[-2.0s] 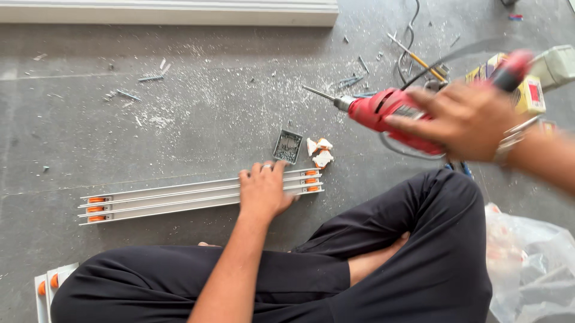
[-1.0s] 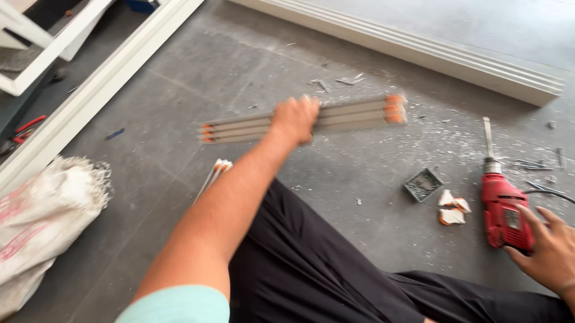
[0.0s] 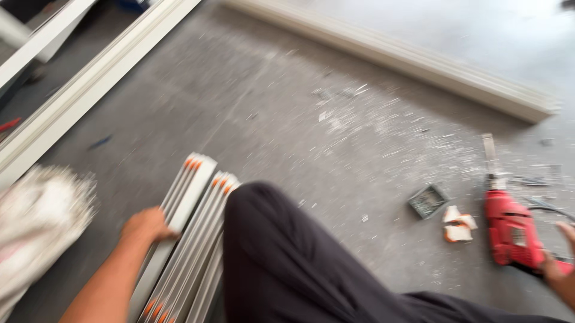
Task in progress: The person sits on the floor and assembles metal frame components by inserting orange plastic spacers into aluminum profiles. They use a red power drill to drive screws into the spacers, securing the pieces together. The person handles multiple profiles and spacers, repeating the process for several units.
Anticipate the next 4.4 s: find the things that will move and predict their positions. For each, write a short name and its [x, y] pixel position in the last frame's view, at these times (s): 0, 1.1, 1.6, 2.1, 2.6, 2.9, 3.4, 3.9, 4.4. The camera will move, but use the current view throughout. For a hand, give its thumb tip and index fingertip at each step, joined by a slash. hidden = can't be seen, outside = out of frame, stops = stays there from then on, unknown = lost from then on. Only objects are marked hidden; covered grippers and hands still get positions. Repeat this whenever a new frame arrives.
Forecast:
bundle of short aluminum profiles with orange rollers: [169, 231] hidden [195, 176] stops
bundle of long aluminum profiles: [391, 56] [370, 45] [355, 41] [336, 158] [315, 164] [321, 167] [323, 176] [319, 187] [313, 185]
left hand: [175, 239]/[159, 225] [328, 138]/[314, 125] [332, 118]/[326, 120] [287, 121]/[296, 126] [337, 181]/[334, 145] [333, 196]/[350, 176] [331, 197]/[343, 183] [327, 204]/[340, 187] [346, 221]/[360, 191]

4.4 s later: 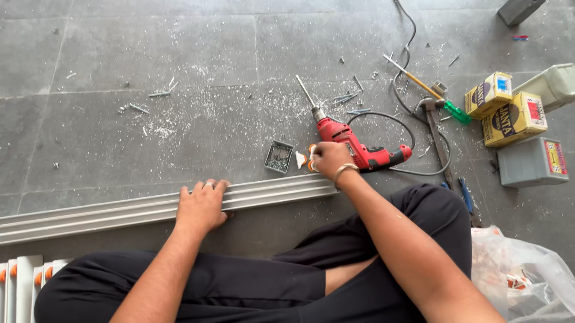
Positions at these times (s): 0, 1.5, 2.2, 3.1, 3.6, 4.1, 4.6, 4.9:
orange and white roller spacer: [314, 160] [328, 182] [324, 190] stops
orange and white roller spacer: hidden [318, 158] [311, 156] [348, 175] [344, 178] [327, 182] stops
orange and white roller spacer: [300, 160] [300, 160] [300, 160] [300, 160] [300, 160] [300, 160] [296, 156] [318, 152]
right hand: [314, 154]/[314, 151] [341, 180]/[338, 179] [315, 154]/[313, 149] [347, 175]/[345, 164] [346, 182]/[338, 172] [345, 179]/[339, 164] [297, 165]/[297, 146] [325, 160]/[325, 149]

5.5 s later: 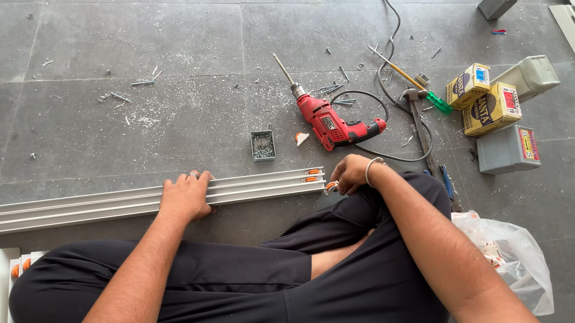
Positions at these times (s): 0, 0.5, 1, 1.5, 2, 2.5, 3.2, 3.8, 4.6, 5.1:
red power drill: [324, 122] [324, 122] [324, 122] [324, 122] [324, 122] [324, 122] [324, 122] [324, 122] [324, 122] [323, 109]
orange and white roller spacer: [332, 187] [327, 201] [327, 201] [327, 201] [327, 203] [332, 183] [329, 181] [316, 185] stops
left hand: [211, 212]/[206, 179] [212, 213]/[207, 180] [210, 211]/[206, 179] [210, 211]/[206, 179] [209, 211]/[206, 180] [210, 210]/[206, 180] [210, 211]/[205, 179] [210, 211]/[205, 180] [233, 195]/[221, 163] [267, 155]/[266, 145]
right hand: [341, 189]/[333, 182] [322, 186]/[329, 183] [337, 179]/[334, 176] [337, 175]/[335, 173] [323, 209]/[338, 186] [330, 178]/[339, 177] [331, 176]/[332, 179] [329, 176]/[325, 176] [341, 154]/[339, 137] [333, 150]/[318, 109]

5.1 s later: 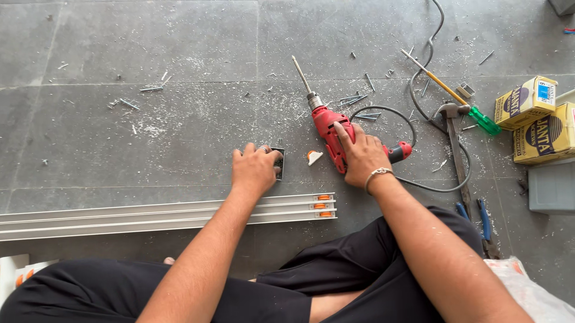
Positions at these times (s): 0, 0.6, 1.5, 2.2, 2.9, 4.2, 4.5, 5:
red power drill: [336, 136] [373, 135] outside [466, 318] [459, 252] [368, 232] [369, 234] [354, 232]
bundle of long aluminum profiles: [168, 216] [168, 216] [168, 216] [168, 216] [173, 219] [180, 221] [182, 221] [169, 219]
small grey box of screws: [275, 163] [266, 159] [261, 160] stops
small screw: hidden hidden [314, 195] [312, 207] [321, 216] hidden hidden hidden
left hand: [278, 169]/[277, 158] [265, 152]/[262, 149] [308, 196]/[317, 193] [309, 207]/[316, 207] [318, 215]/[323, 208] [315, 225]/[321, 211] [315, 225]/[318, 210] [310, 226]/[314, 199]
right hand: [351, 168]/[337, 121] [379, 170]/[385, 125] outside/[458, 319] outside/[486, 301] [550, 302]/[475, 216] [424, 269]/[376, 200] [415, 266]/[371, 202] [407, 269]/[358, 210]

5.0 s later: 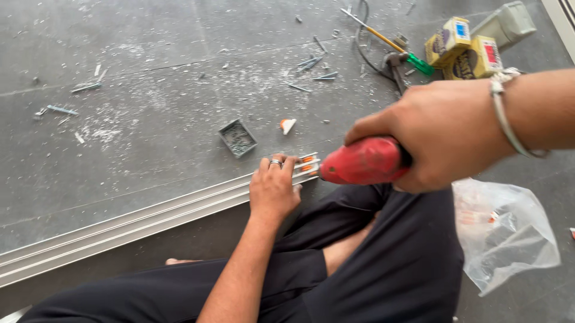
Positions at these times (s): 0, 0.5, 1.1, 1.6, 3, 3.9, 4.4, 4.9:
red power drill: [364, 162] [373, 169] [369, 163] [392, 164] [391, 191] [419, 160] [383, 146] [372, 147]
bundle of long aluminum profiles: [160, 217] [154, 220] [154, 220] [146, 221] [156, 216] [157, 217] [160, 217] [167, 215]
small screw: hidden hidden hidden hidden [264, 123] [299, 169] hidden hidden
left hand: [298, 189]/[296, 163] [286, 188]/[285, 161] [287, 188]/[286, 161] [291, 190]/[283, 156] [257, 120]/[267, 125] [295, 178]/[300, 167] [301, 183]/[308, 167] [303, 186]/[307, 168]
right hand: [409, 183]/[352, 151] [428, 176]/[355, 160] [427, 154]/[351, 161] [475, 160]/[388, 162] [409, 214]/[396, 193] [460, 191]/[413, 133] [422, 174]/[375, 120] [414, 170]/[371, 128]

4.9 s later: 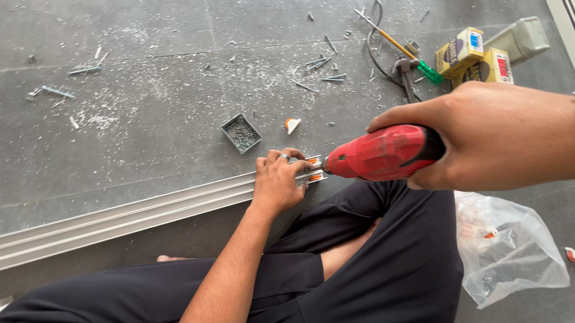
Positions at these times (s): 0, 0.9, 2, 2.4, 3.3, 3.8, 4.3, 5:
red power drill: [382, 153] [382, 172] [383, 162] [382, 157] [419, 171] [399, 175] [408, 206] [420, 209]
bundle of long aluminum profiles: [162, 209] [152, 213] [154, 212] [151, 210] [138, 211] stops
small screw: hidden hidden hidden hidden hidden hidden [258, 132] [276, 149]
left hand: [303, 187]/[309, 169] [303, 185]/[315, 170] [306, 181]/[317, 170] [303, 182]/[314, 168] [291, 168]/[287, 137] [240, 139]/[237, 136] [253, 134]/[259, 131] [273, 149]/[277, 147]
right hand: [425, 181]/[382, 134] [432, 197]/[370, 153] [451, 162]/[364, 161] [438, 156]/[360, 153] [479, 200]/[403, 168] [408, 204]/[411, 173] [427, 233]/[422, 200] [455, 240]/[434, 194]

